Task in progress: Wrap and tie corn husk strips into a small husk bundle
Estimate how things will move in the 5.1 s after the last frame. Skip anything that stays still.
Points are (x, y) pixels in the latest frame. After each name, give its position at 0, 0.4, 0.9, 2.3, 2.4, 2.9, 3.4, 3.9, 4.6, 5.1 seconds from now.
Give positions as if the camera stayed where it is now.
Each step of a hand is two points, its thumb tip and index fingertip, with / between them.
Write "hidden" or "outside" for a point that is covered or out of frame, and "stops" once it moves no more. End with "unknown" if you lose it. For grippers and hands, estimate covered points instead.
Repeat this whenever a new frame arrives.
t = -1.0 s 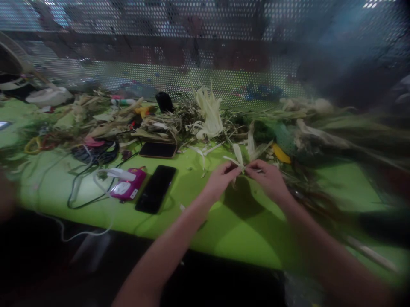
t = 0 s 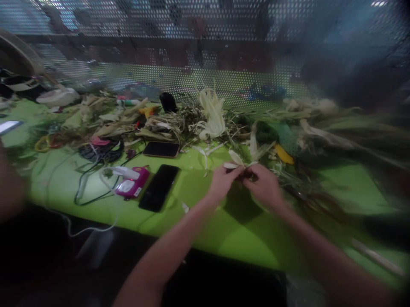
left hand: (244, 168)/(243, 171) (242, 167)/(241, 170) (242, 166)/(239, 168) (248, 170)/(244, 177) (248, 171)/(244, 177) (247, 177)/(247, 179) (245, 171)/(243, 174) (239, 163)/(237, 169) (239, 178)/(239, 179) (238, 177)/(239, 179)
right hand: (243, 178)/(245, 179) (248, 176)/(249, 176) (245, 170)/(245, 172) (248, 168)/(249, 170) (249, 167)/(250, 171) (248, 169)/(249, 167) (255, 163)/(260, 156) (242, 171)/(244, 179) (243, 178)/(241, 177) (244, 178)/(238, 175)

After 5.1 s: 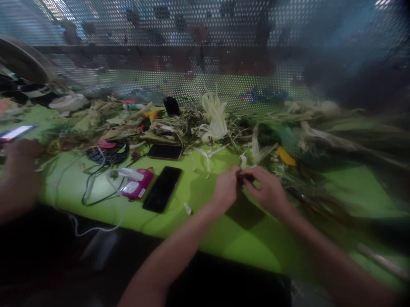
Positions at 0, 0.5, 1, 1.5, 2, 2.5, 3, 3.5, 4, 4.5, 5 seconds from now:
small pale corn husk bundle: (242, 167) (244, 172) (244, 171) (244, 171) (246, 169) (244, 167) (246, 173) (249, 170) (250, 172) (248, 173) (249, 170)
left hand: (240, 179)/(241, 181) (246, 175)/(245, 175) (245, 171)/(243, 175) (244, 174)/(243, 175) (248, 173)/(247, 174) (243, 169)/(242, 173) (245, 179)/(245, 181) (249, 177)/(249, 181) (249, 177)/(250, 180) (248, 179)/(246, 182) (245, 174)/(245, 178)
right hand: (246, 180)/(240, 177) (253, 174)/(250, 173) (251, 176)/(246, 173) (249, 174)/(247, 174) (250, 171)/(252, 171) (248, 170)/(248, 169) (249, 173)/(249, 173) (250, 170)/(255, 167) (255, 168)/(253, 165) (249, 176)/(250, 174) (257, 165)/(256, 159)

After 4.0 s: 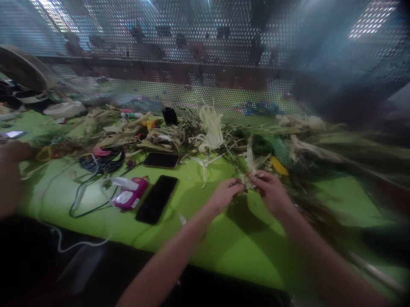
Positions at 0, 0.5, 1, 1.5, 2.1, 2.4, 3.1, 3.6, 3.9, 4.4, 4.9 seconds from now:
left hand: (244, 186)/(245, 190) (243, 188)/(241, 191) (240, 183)/(240, 187) (240, 181)/(239, 186) (241, 184)/(240, 188) (242, 187)/(243, 190) (239, 187)/(236, 180) (236, 183)/(236, 182) stops
right hand: (250, 177)/(248, 174) (245, 185)/(245, 183) (252, 175)/(251, 169) (247, 179)/(253, 172) (247, 179)/(246, 179) (245, 181)/(246, 179) (245, 184)/(244, 187) stops

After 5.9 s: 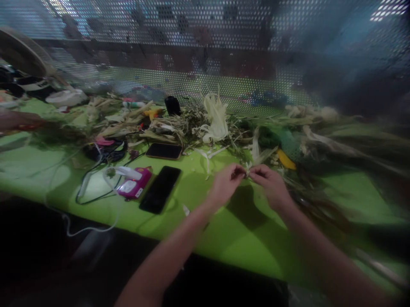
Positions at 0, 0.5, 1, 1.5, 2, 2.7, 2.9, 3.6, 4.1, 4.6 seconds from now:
left hand: (244, 175)/(245, 174) (244, 176)/(244, 175) (241, 176)/(243, 176) (242, 176)/(243, 176) (243, 178)/(244, 178) (245, 177)/(244, 177) (244, 176)/(242, 175) (241, 173)/(239, 171) (236, 170)/(236, 168) (245, 171)/(245, 178)

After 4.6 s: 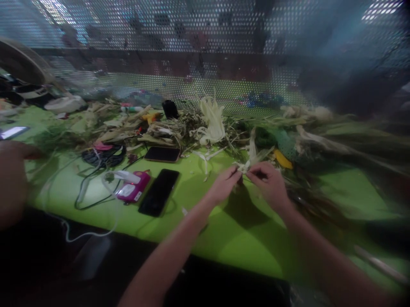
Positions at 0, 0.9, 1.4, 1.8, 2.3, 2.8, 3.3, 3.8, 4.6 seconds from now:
left hand: (243, 172)/(242, 179) (245, 175)/(246, 179) (246, 181)/(247, 186) (244, 178)/(245, 181) (240, 176)/(245, 181) (245, 176)/(246, 180) (243, 172)/(242, 179) (248, 184)/(248, 188) (246, 177)/(248, 178)
right hand: (248, 173)/(249, 176) (253, 168)/(259, 174) (250, 173)/(252, 174) (255, 167)/(256, 164) (249, 173)/(252, 176) (249, 174)/(252, 178) (248, 173)/(252, 178) (249, 172)/(251, 171) (253, 168)/(254, 163)

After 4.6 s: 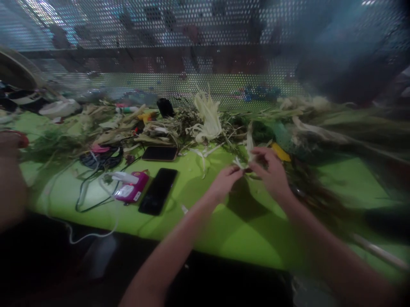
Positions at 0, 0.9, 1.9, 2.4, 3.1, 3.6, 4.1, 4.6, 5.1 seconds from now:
small pale corn husk bundle: (243, 168) (239, 165) (237, 166) (236, 167) (238, 168) (238, 171) (246, 178) (241, 169) (241, 167)
left hand: (243, 172)/(246, 173) (239, 165)/(237, 166) (240, 167)/(239, 167) (238, 167)/(237, 169) (240, 172)/(237, 170) (239, 168)/(237, 172) (247, 180)/(243, 180) (238, 167)/(236, 171) unknown
right hand: (250, 163)/(251, 157) (241, 174)/(243, 175) (242, 174)/(243, 179) (241, 176)/(243, 181) (243, 170)/(242, 168) (243, 171)/(245, 174) (245, 169)/(248, 170) (241, 173)/(244, 171) (243, 171)/(244, 170)

